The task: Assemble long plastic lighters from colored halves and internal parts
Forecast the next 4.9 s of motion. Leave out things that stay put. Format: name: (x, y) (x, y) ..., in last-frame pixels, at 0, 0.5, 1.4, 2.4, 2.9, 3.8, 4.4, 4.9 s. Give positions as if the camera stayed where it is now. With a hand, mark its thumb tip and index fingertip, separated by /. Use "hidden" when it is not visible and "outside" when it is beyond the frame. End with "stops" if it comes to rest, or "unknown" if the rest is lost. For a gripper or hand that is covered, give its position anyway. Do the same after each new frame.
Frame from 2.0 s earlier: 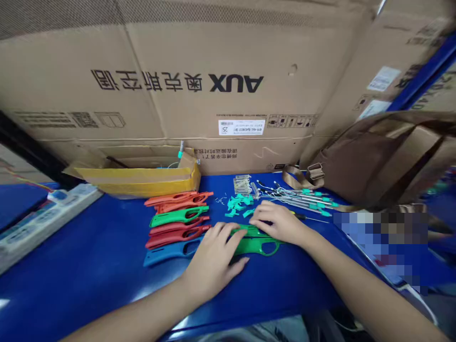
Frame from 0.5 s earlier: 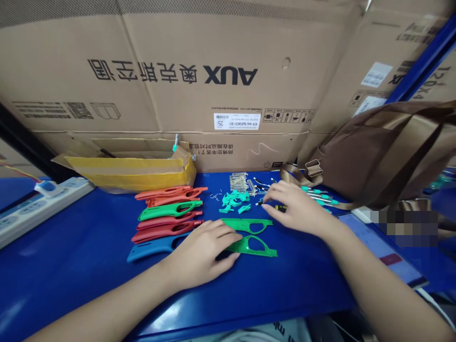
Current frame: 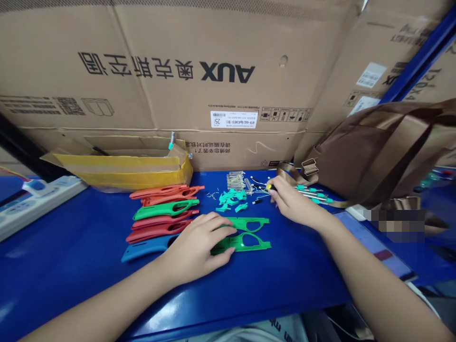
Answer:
green lighter shell half: (239, 243) (240, 242) (238, 237) (239, 238) (239, 239) (226, 234) stops
yellow and black screwdriver: (273, 189) (288, 193) (271, 203) stops
metal nozzle tube with wires and teal tip: hidden hidden hidden (278, 192) (255, 206) (258, 221) (258, 213) (259, 208)
left hand: (233, 248)/(239, 235) (230, 249)/(240, 239) (234, 246)/(240, 236) (233, 245)/(240, 237) (235, 247)/(239, 236) (223, 243)/(219, 233) (223, 218)/(229, 214) (224, 219)/(230, 217)
right hand: (270, 190)/(267, 193) (282, 197)/(279, 195) (294, 197)/(291, 198) (271, 193)/(271, 193) (257, 211)/(250, 211) (257, 223)/(260, 224) (254, 217)/(256, 216) (257, 211)/(259, 210)

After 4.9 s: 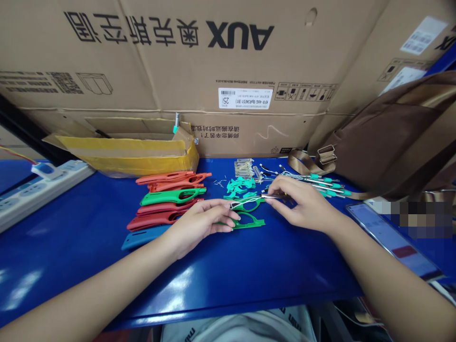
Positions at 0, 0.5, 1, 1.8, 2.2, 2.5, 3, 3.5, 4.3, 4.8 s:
metal nozzle tube with wires and teal tip: (271, 197) (271, 212) (270, 217) (271, 213) (270, 214) (270, 215) (272, 217) (272, 220) (272, 216) (268, 218)
left hand: (232, 207)/(238, 206) (236, 206)/(238, 203) (236, 210)/(237, 206) (235, 212)/(237, 208) (236, 211)/(236, 208) (237, 215)/(238, 209) (234, 215)/(237, 215) (234, 220)/(239, 221) stops
right hand: (268, 200)/(270, 199) (266, 216)/(266, 213) (268, 217)/(264, 219) (269, 214)/(263, 217) (268, 217)/(264, 216) (269, 219)/(266, 217) (269, 219)/(263, 220) (272, 219)/(269, 224) (268, 219)/(265, 220) (258, 219)/(264, 221)

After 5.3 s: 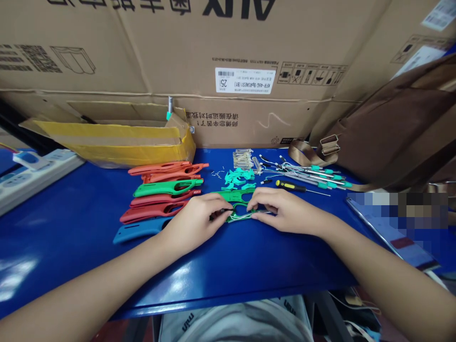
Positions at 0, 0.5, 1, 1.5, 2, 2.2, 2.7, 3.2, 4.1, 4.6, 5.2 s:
metal nozzle tube with wires and teal tip: (266, 213) (266, 213) (265, 209) (267, 213) (267, 212) (268, 210) (267, 214) (267, 215) (266, 220) stops
right hand: (254, 216)/(248, 213) (251, 216)/(250, 219) (253, 207)/(253, 211) (256, 221)/(253, 214) (255, 211)/(255, 214) (255, 207)/(254, 211) (256, 215)/(252, 220) (255, 222)/(251, 218) (250, 223)/(254, 222) (250, 226)/(252, 223) (245, 228)/(253, 226)

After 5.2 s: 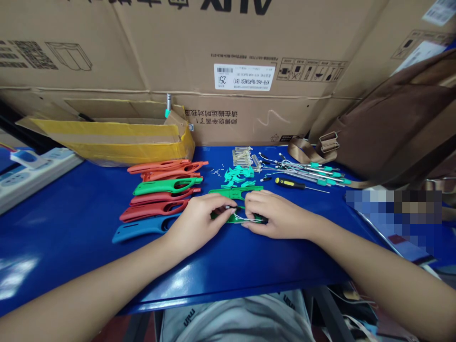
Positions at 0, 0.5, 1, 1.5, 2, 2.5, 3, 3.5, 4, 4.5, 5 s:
metal nozzle tube with wires and teal tip: (264, 219) (267, 209) (270, 213) (270, 210) (269, 218) (267, 217) (269, 216) (269, 214) (269, 215) (268, 211) (270, 209)
right hand: (245, 225)/(253, 223) (257, 209)/(260, 218) (268, 223)/(258, 219) (271, 211)/(268, 214) (274, 217)/(268, 224) (267, 217)/(254, 221) (269, 215)/(256, 220) (261, 214)/(255, 217) (257, 218)/(261, 215) (255, 207)/(257, 202) (255, 172)/(254, 170)

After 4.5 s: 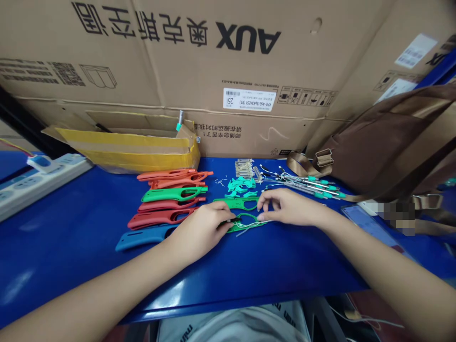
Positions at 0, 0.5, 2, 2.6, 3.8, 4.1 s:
right hand: (257, 216)/(259, 211) (256, 182)/(255, 180) (254, 194)/(253, 196) (266, 191)/(266, 191) (254, 192)/(249, 192) (254, 196)/(246, 203)

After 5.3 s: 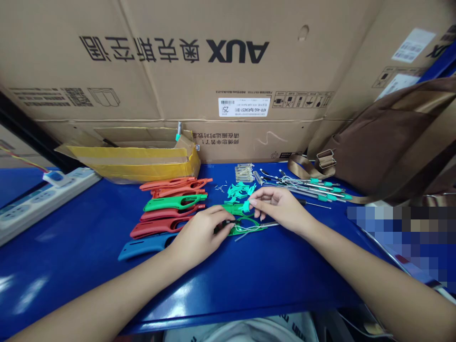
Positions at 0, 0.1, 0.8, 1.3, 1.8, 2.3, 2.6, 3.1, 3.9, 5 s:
metal nozzle tube with wires and teal tip: (272, 224) (272, 225) (271, 226) (266, 226) (267, 226) (268, 226) (270, 225) (269, 226) (269, 227) (261, 229)
small teal plastic trigger: (246, 206) (245, 208) (248, 216) (244, 222) (245, 222) (249, 216) (249, 210) (249, 213) (246, 207) (243, 223)
right hand: (248, 203)/(250, 203) (246, 206)/(248, 205) (246, 211)/(246, 208) (251, 220)/(252, 222) (250, 226)/(249, 220) (252, 209)/(254, 212) (249, 209)/(252, 208) (252, 210)/(253, 210) (250, 209)/(254, 211) (253, 224)/(254, 228)

